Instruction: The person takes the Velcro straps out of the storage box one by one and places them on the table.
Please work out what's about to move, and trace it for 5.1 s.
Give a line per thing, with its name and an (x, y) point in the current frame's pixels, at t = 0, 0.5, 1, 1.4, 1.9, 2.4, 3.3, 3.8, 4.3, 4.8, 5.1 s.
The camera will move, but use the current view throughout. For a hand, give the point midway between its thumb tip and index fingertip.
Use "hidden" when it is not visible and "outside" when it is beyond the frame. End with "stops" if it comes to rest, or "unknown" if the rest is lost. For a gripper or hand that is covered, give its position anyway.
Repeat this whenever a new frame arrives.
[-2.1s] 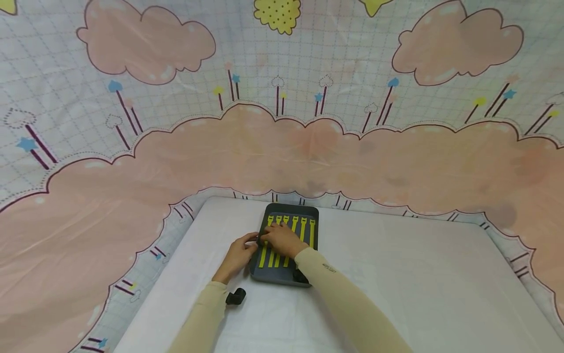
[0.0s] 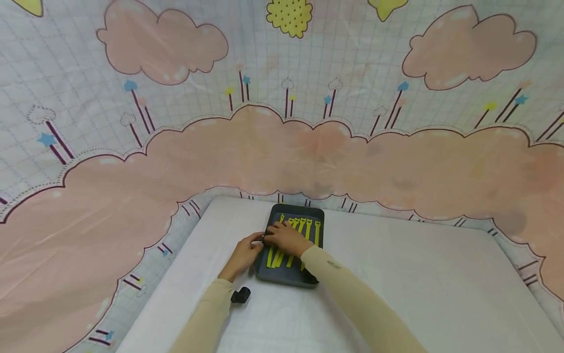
yellow Velcro strap: (274, 244) (273, 244) (272, 236) (274, 232) (286, 226) (302, 229) (327, 232) (335, 238) (335, 240) stops
right hand: (260, 242) (264, 240) (268, 232) (269, 231) (278, 224) (292, 218) (321, 223) (329, 229) (330, 235) (327, 236) (327, 239)

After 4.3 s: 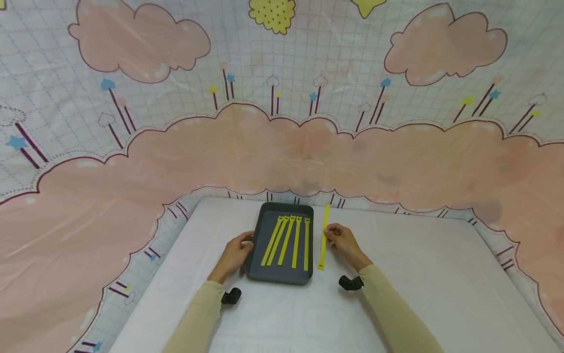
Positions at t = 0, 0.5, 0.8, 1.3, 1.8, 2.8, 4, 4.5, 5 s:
right hand: (319, 231) (317, 233) (317, 236) (319, 231) (318, 226) (310, 220) (278, 233) (265, 236) (259, 237)

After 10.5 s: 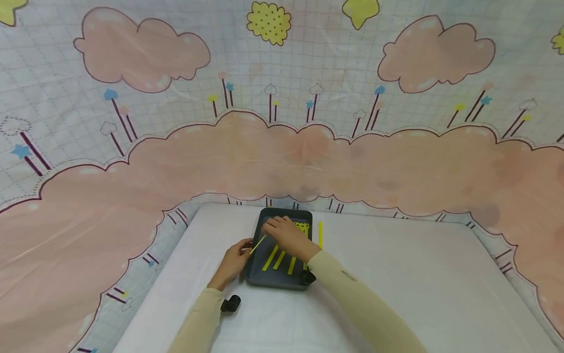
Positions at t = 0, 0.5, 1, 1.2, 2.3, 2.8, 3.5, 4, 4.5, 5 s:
yellow Velcro strap: (267, 233) (274, 228) (285, 229) (286, 226) (304, 228) (316, 232) (328, 239) (330, 242) stops
right hand: (263, 236) (268, 228) (277, 222) (281, 220) (299, 222) (312, 226) (323, 233) (325, 237) (327, 239) (327, 242)

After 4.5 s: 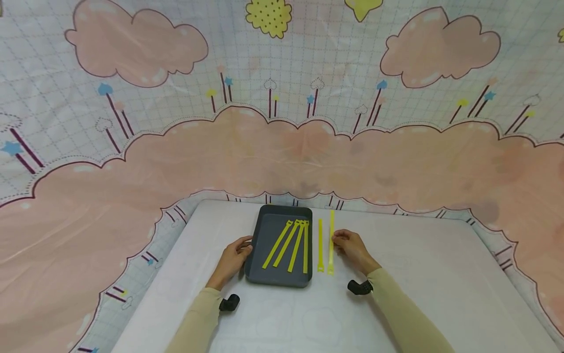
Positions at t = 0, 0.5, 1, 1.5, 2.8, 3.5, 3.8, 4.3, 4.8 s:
right hand: (327, 236) (327, 239) (327, 240) (327, 238) (325, 225) (308, 228) (301, 233) (292, 236) (280, 241)

